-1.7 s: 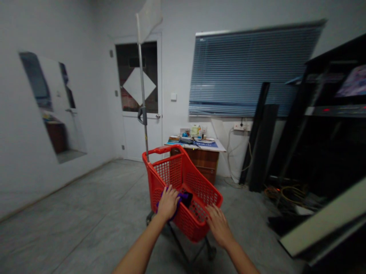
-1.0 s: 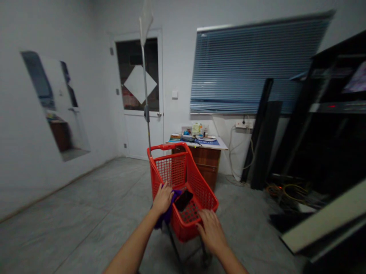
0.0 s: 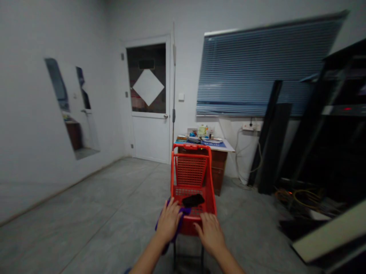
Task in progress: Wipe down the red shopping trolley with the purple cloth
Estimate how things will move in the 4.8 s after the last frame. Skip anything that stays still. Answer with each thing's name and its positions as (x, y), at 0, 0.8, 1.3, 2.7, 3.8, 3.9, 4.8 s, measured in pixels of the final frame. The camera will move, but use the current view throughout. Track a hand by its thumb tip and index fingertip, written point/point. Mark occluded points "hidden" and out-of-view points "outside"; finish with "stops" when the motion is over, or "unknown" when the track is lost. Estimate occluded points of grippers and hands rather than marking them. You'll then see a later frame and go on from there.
red shopping trolley: (192, 189) (193, 190) (192, 189) (201, 190) (203, 192) (204, 193) (214, 192)
purple cloth: (176, 224) (175, 221) (175, 227) (177, 225) (189, 234) (178, 231) (178, 220)
left hand: (179, 212)/(181, 208) (176, 207)/(177, 204) (178, 211)/(180, 207) (178, 210)/(182, 205) (187, 219)/(191, 211) (180, 212)/(183, 207) (191, 209)/(191, 205)
right hand: (195, 223)/(198, 216) (195, 223)/(194, 212) (195, 224)/(197, 210) (200, 222)/(200, 209) (206, 208)/(206, 201) (205, 210)/(204, 203) (205, 208)/(205, 199)

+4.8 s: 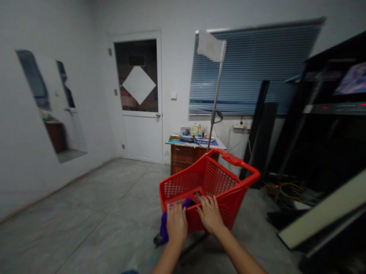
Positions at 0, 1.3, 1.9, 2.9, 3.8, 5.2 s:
purple cloth: (170, 221) (187, 211) (187, 210) (184, 209) (183, 208) (209, 212)
left hand: (183, 209)/(184, 204) (193, 202)/(192, 201) (191, 200)/(190, 201) (184, 193)/(184, 191) (185, 193)/(185, 191) (208, 196)/(209, 191)
right hand: (198, 206)/(197, 197) (207, 201)/(210, 193) (205, 200)/(208, 192) (202, 192)/(205, 185) (201, 191)/(206, 183) (216, 197)/(219, 188)

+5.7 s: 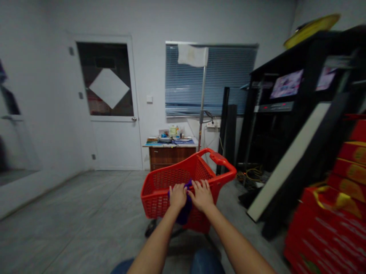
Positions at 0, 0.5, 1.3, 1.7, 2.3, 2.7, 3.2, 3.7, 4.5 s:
purple cloth: (184, 207) (171, 208) (192, 203) (173, 204) (183, 203) (184, 203) (188, 202) (193, 203) (176, 200)
left hand: (183, 187)/(183, 186) (174, 190)/(174, 190) (191, 185)/(192, 183) (176, 186)/(178, 184) (186, 182)/(188, 182) (187, 178)/(188, 179) (189, 181)/(191, 182) (191, 181)/(194, 181) (175, 175)/(181, 177)
right hand: (188, 190)/(192, 181) (205, 186)/(211, 176) (197, 187)/(206, 177) (200, 190)/(207, 177) (210, 186)/(220, 176) (208, 189)/(214, 177) (210, 187)/(217, 173) (205, 189)/(210, 177) (199, 183)/(202, 171)

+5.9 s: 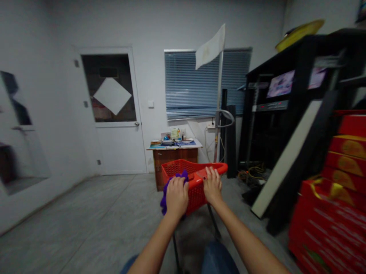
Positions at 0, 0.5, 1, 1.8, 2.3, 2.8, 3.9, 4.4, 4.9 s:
purple cloth: (169, 190) (166, 191) (171, 190) (180, 184) (182, 181) (188, 188) (183, 190) (181, 196) (180, 197)
left hand: (185, 183)/(185, 179) (182, 178)/(180, 174) (172, 172)/(172, 169) (183, 174)/(181, 167) (190, 173)/(188, 167) (192, 170)/(193, 166) (186, 176)/(187, 170) (185, 181)/(187, 174) (184, 181)/(185, 175)
right hand: (206, 178)/(206, 168) (201, 176)/(205, 168) (195, 177)/(196, 169) (199, 181)/(201, 170) (196, 181)/(199, 171) (193, 182)/(196, 172) (187, 188)/(192, 173) (201, 181)/(201, 172) unknown

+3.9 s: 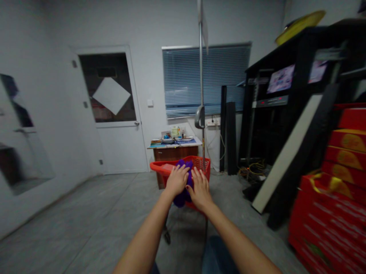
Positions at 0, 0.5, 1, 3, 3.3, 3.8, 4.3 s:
red shopping trolley: (185, 181) (186, 181) (186, 183) (184, 190) (180, 188) (177, 190) (177, 188)
purple cloth: (183, 187) (181, 193) (180, 194) (167, 187) (174, 192) (167, 191) (161, 194)
left hand: (186, 173)/(187, 167) (185, 177)/(187, 171) (183, 178)/(185, 172) (183, 187)/(179, 177) (177, 187)/(177, 179) (175, 189)/(173, 181) (174, 184)/(171, 183)
right hand: (187, 185)/(192, 170) (201, 177)/(200, 169) unknown

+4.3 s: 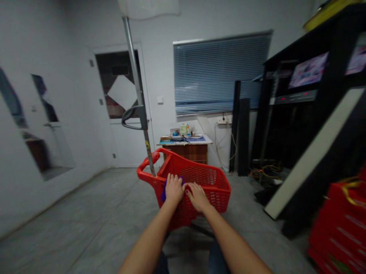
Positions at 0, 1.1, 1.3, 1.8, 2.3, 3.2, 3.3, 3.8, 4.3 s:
red shopping trolley: (186, 186) (187, 185) (186, 186) (185, 182) (182, 182) (179, 181) stops
purple cloth: (170, 190) (177, 191) (175, 198) (182, 200) (189, 202) (180, 198) (190, 206) (191, 204) (184, 205)
left hand: (184, 182)/(181, 180) (189, 184)/(187, 183) (180, 180)/(177, 180) (186, 184)/(184, 182) (192, 188)/(191, 186) (188, 186)/(187, 186) (193, 188)/(192, 188) (195, 190)/(195, 188) (189, 189)/(189, 188)
right hand: (187, 190)/(187, 184) (194, 192)/(196, 184) (198, 194)/(199, 185) (197, 197)/(200, 186) (197, 202)/(203, 189) (195, 205)/(202, 191) (196, 207)/(202, 192) (201, 211)/(208, 195) (191, 214)/(198, 197)

